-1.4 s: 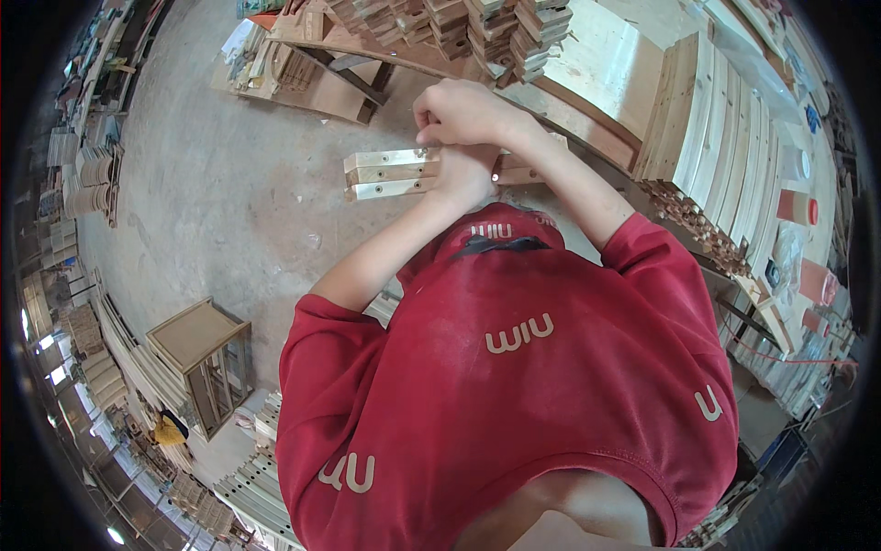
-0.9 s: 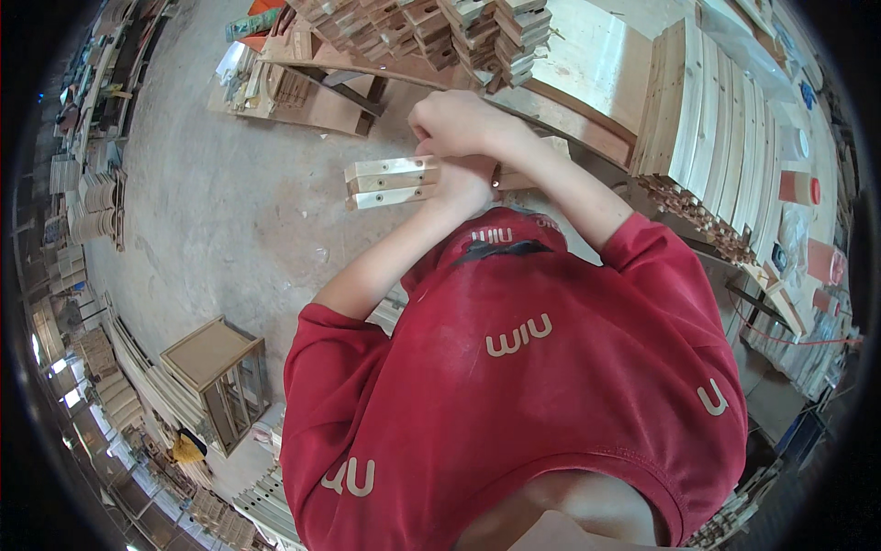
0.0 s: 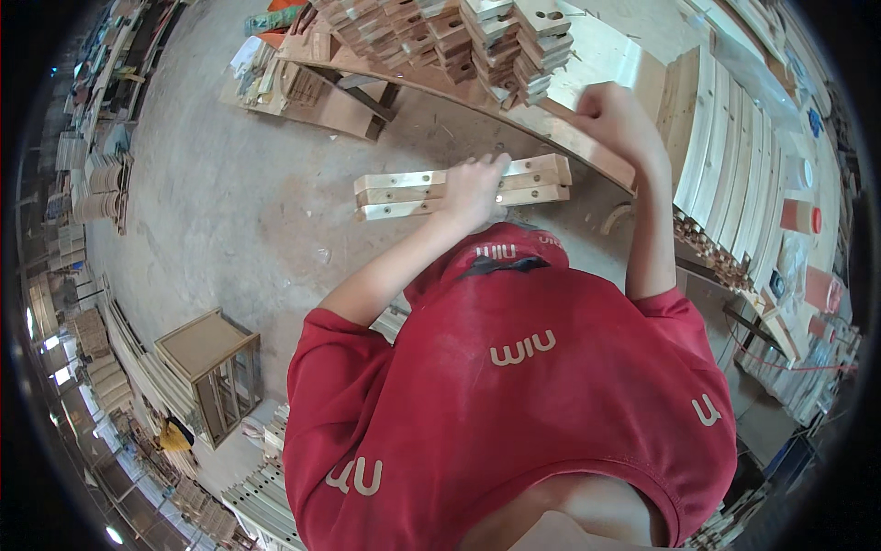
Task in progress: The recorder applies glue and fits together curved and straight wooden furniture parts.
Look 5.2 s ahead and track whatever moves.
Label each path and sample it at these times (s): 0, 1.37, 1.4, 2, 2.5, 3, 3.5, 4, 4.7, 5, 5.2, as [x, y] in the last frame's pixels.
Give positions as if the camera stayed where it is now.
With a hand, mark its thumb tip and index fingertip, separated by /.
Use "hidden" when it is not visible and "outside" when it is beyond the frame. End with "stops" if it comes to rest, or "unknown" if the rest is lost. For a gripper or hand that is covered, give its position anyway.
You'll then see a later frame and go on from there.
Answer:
left hand: [500, 201]/[500, 167] [521, 194]/[512, 170] [520, 194]/[512, 170] [497, 207]/[496, 168] [496, 206]/[497, 169] [499, 207]/[501, 169] [500, 205]/[503, 166] [505, 210]/[508, 172] [503, 204]/[509, 172] [501, 185]/[507, 157] [505, 186]/[508, 157]
right hand: [573, 121]/[578, 115] [410, 172]/[414, 155] [411, 170]/[416, 153] [560, 67]/[574, 70] [578, 86]/[589, 79] [593, 82]/[601, 81] [575, 82]/[586, 77] [548, 128]/[548, 118] [447, 181]/[435, 176] [430, 163]/[424, 155] [410, 163]/[410, 152]

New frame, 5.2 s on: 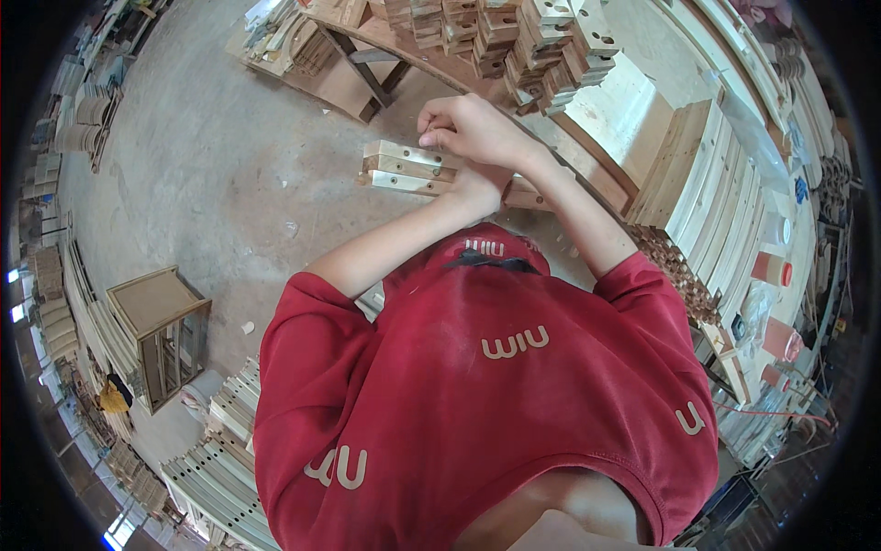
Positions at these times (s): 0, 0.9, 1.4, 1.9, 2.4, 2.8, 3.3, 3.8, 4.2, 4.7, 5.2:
left hand: [505, 186]/[515, 158] [496, 197]/[514, 163] [512, 191]/[514, 173] [516, 190]/[512, 161] [511, 196]/[506, 172] [505, 195]/[508, 176] [492, 201]/[501, 171] [484, 196]/[493, 167] [485, 204]/[489, 163] [498, 188]/[506, 156] [495, 209]/[501, 181]
right hand: [428, 141]/[430, 130] [432, 160]/[431, 151] [416, 158]/[419, 147] [397, 165]/[407, 153] [403, 179]/[399, 167] [404, 165]/[406, 155] [610, 91]/[611, 89] [592, 83]/[596, 81] [580, 68]/[584, 68] [552, 134]/[553, 125] [451, 172]/[446, 165]

